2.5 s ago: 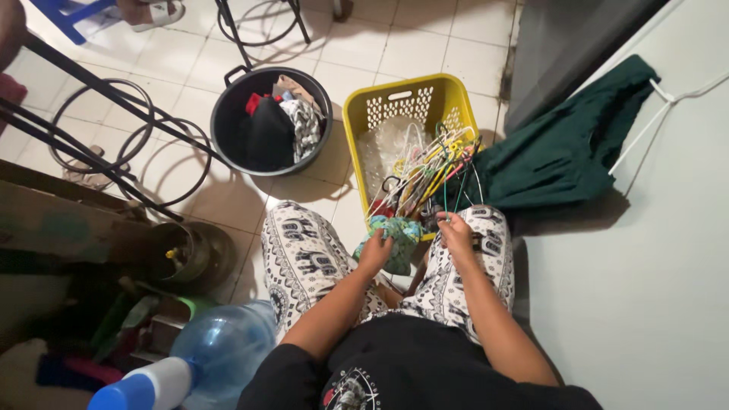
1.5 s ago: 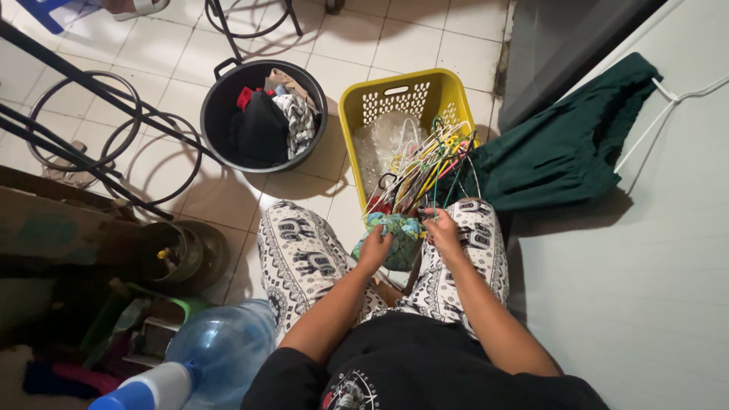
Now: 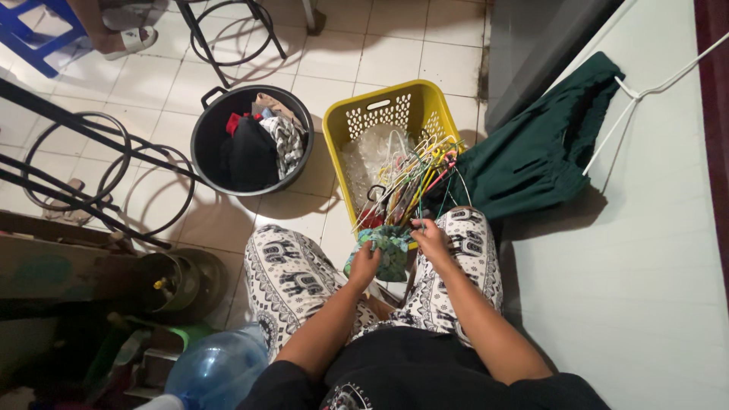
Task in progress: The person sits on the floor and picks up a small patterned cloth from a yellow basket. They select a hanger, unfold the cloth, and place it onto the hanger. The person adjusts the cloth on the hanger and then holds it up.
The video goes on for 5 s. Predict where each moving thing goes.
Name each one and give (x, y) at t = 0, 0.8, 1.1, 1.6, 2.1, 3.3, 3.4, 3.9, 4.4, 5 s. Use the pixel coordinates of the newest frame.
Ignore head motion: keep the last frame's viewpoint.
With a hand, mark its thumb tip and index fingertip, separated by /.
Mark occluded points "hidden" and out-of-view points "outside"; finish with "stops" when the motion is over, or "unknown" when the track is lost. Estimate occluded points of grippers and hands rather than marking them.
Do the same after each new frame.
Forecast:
blue-green floral cloth: (385, 251) (375, 241) (379, 238) (366, 251) (379, 241) (386, 239) (387, 238) (386, 244) (377, 232) (379, 232)
teal wire hanger: (431, 194) (431, 192) (432, 193) (445, 190) (454, 143) (429, 159) (422, 161) (439, 173) (443, 159) (448, 179)
light green wire hanger: hidden hidden hidden hidden hidden hidden hidden (463, 163) (423, 157) (433, 168)
tangled bunch of colored hangers: (412, 182) (412, 182) (412, 182) (406, 182) (408, 159) (415, 171) (415, 169) (422, 171) (426, 171) (423, 177)
left hand: (380, 249)/(373, 242) (377, 241)/(372, 230) (387, 249)/(385, 238) (385, 244)/(382, 236) (386, 242)/(384, 238) (382, 241)/(380, 238) (381, 241)/(379, 239) (374, 235)/(373, 232) (361, 179)/(355, 169) (424, 235)/(425, 225)
right hand: (410, 232)/(412, 224) (415, 229)/(416, 221) (420, 225)/(419, 218) (444, 218)/(442, 214) (462, 196)/(455, 190) (435, 197)/(427, 195) (431, 200)/(425, 199) (464, 209)/(457, 204) (478, 225)/(465, 220) (464, 227)/(452, 219)

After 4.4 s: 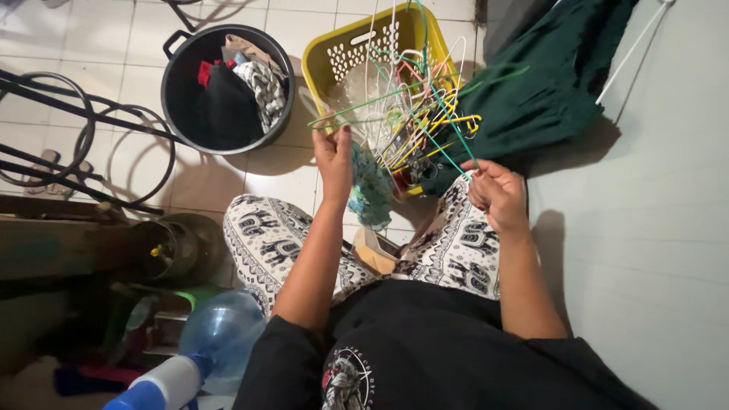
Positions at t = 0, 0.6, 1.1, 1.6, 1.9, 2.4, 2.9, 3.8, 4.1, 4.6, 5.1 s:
blue-green floral cloth: (369, 188) (378, 191) (361, 213) stops
white wire hanger: hidden (380, 115) (370, 102) (375, 104) (370, 103) (366, 100) (300, 112) (248, 123) (232, 104) (248, 107) (275, 118)
teal wire hanger: (439, 97) (445, 120) (432, 114) (425, 122) (422, 122) (427, 123) (350, 138) (328, 110) (313, 109) (324, 107) (334, 119)
light green wire hanger: (416, 97) (427, 110) (450, 115) (444, 124) (438, 123) (425, 101) (361, 133) (370, 125) (358, 117) stops
left hand: (346, 130)/(339, 118) (419, 188)/(420, 176) (463, 236)/(460, 197) (461, 240)/(439, 232) (454, 231)/(428, 235) (379, 170)/(372, 161) (332, 158)/(336, 173) (324, 163)/(334, 183) (310, 144)/(322, 164) (308, 134)/(328, 151) (330, 147)/(347, 166)
right hand: (481, 171)/(466, 167) (464, 175)/(451, 167) (475, 171)/(453, 165) (452, 179)/(453, 167) (439, 182)/(446, 171) (445, 179)/(449, 169) (424, 211)/(432, 203) (398, 219)/(411, 215) (398, 226)/(408, 222) (401, 223)/(401, 228) (397, 213)/(407, 222)

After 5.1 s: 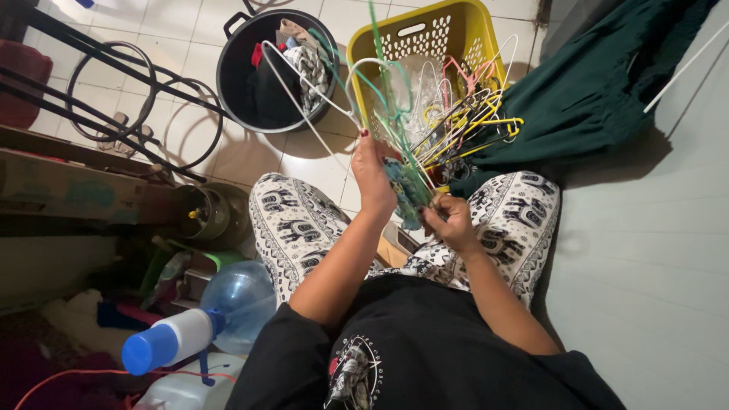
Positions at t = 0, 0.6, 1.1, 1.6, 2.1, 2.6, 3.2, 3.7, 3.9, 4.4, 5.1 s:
blue-green floral cloth: (406, 191) (406, 191) (406, 191) (406, 191) (406, 191) (376, 206) (429, 216) (437, 197) (436, 198) (475, 223) (466, 235)
white wire hanger: (313, 102) (282, 80) (266, 90) (282, 100) (411, 126) (494, 139) (418, 156) (477, 152) (480, 167) (462, 175) (454, 199)
teal wire hanger: (370, 108) (401, 107) (426, 93) hidden hidden hidden hidden hidden hidden hidden hidden
light green wire hanger: (393, 108) (431, 101) (463, 85) (417, 71) (381, 60) stops
left hand: (364, 136)/(378, 157) (319, 147)/(328, 163) (298, 156)/(308, 181) (323, 163)/(333, 182) (397, 177)/(407, 191) (397, 184)/(392, 179) (408, 185)/(411, 173) (368, 175)/(372, 160) (365, 175)/(368, 165) (395, 187)/(401, 187) (427, 205)/(425, 188)
right hand: (423, 209)/(432, 219) (440, 184)/(453, 195) (457, 137)/(466, 149) (440, 152)/(449, 135) (408, 191)/(403, 161) (486, 146)/(484, 137) (411, 188)/(412, 183) (455, 183)/(461, 175) (459, 188)/(465, 180) (446, 192)/(450, 186) (438, 202)/(434, 194)

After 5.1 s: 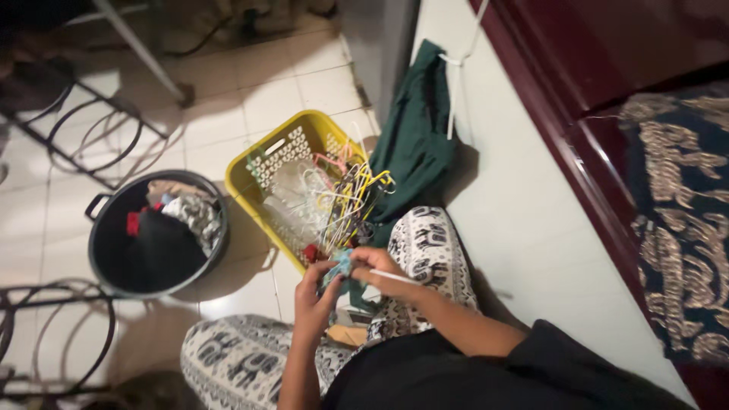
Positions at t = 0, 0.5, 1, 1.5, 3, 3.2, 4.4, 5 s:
blue-green floral cloth: (344, 273) (350, 269) (390, 242) (346, 278) (319, 314) (319, 315) (307, 320) (353, 280)
white wire hanger: (364, 264) (382, 236) (456, 157) (416, 200) (348, 260) (346, 259) (337, 279) (332, 236)
left hand: (343, 280)/(336, 267) (357, 294)/(349, 275) (337, 298)/(324, 284) (333, 288)/(338, 280) (345, 286)/(336, 270) (343, 287)/(333, 272) (344, 281)/(340, 279) (344, 279)/(338, 274)
right hand: (353, 273)/(347, 268) (382, 244)/(377, 236) (468, 201)/(464, 194) (414, 219)/(411, 206) (357, 274)/(361, 276) (358, 274)/(360, 276) (356, 290)/(348, 282) (355, 266)/(354, 266)

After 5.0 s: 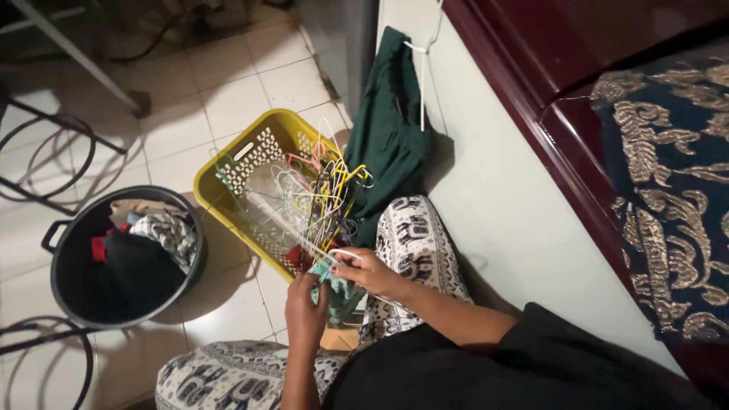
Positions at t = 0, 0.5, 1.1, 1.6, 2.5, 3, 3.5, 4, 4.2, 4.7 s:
blue-green floral cloth: (334, 285) (337, 290) (315, 281) (301, 293) (374, 295) (313, 303) (323, 312) (336, 319) (331, 306) (341, 282)
white wire hanger: (310, 241) (375, 236) (416, 200) (362, 217) (336, 246) (356, 226) (327, 257) (320, 286) (345, 252) (380, 200)
left hand: (325, 285)/(318, 280) (289, 306)/(280, 290) (193, 343)/(185, 332) (258, 319)/(234, 299) (329, 313)/(324, 299) (298, 299)/(303, 290) (333, 300)/(333, 287) (303, 310)/(297, 291) (263, 314)/(260, 300) (268, 320)/(257, 312)
right hand: (335, 271)/(334, 270) (385, 256)/(384, 251) (429, 212)/(434, 212) (366, 270)/(360, 242) (370, 291)/(364, 279) (357, 275)/(351, 248) (347, 295)/(344, 287) (351, 315)/(349, 309) (370, 276)/(364, 269) (398, 229)/(396, 225)

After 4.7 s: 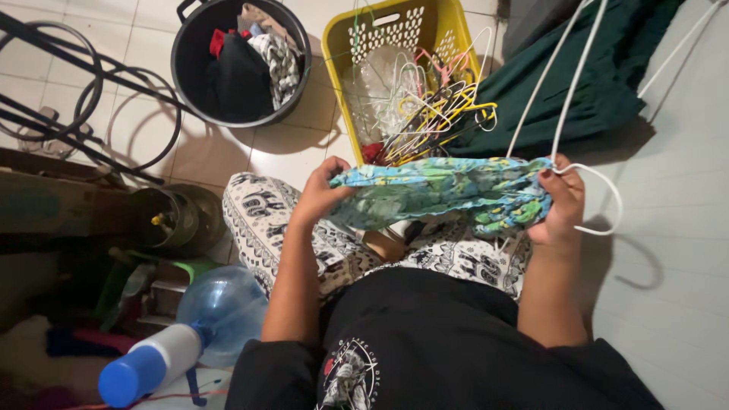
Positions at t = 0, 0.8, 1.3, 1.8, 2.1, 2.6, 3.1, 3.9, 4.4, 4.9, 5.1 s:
blue-green floral cloth: (444, 194) (405, 189) (388, 186) (358, 175) (370, 170) (366, 177) (352, 187) (344, 186) (401, 166) (403, 173) (405, 173)
white wire hanger: (547, 131) (460, 158) (449, 162) (421, 180) (449, 189) (429, 176) (403, 161) (352, 139) (384, 146) (387, 152) (394, 153)
left hand: (355, 187)/(349, 174) (356, 148)/(356, 148) (345, 133)/(342, 138) (356, 142)/(351, 139) (445, 202)/(444, 187) (419, 177)/(405, 175) (396, 160)/(385, 157) (318, 138)/(302, 145) (350, 153)/(336, 153) (356, 158)/(343, 159) (364, 160)/(350, 161)
right hand: (545, 175)/(545, 169) (482, 180)/(475, 183) (480, 183)/(472, 173) (459, 195)/(451, 187) (448, 198)/(453, 204) (451, 190)/(456, 185) (394, 209)/(395, 182) (431, 207)/(435, 187) (480, 143)/(520, 113) (476, 148)/(518, 113) (472, 153)/(518, 114)

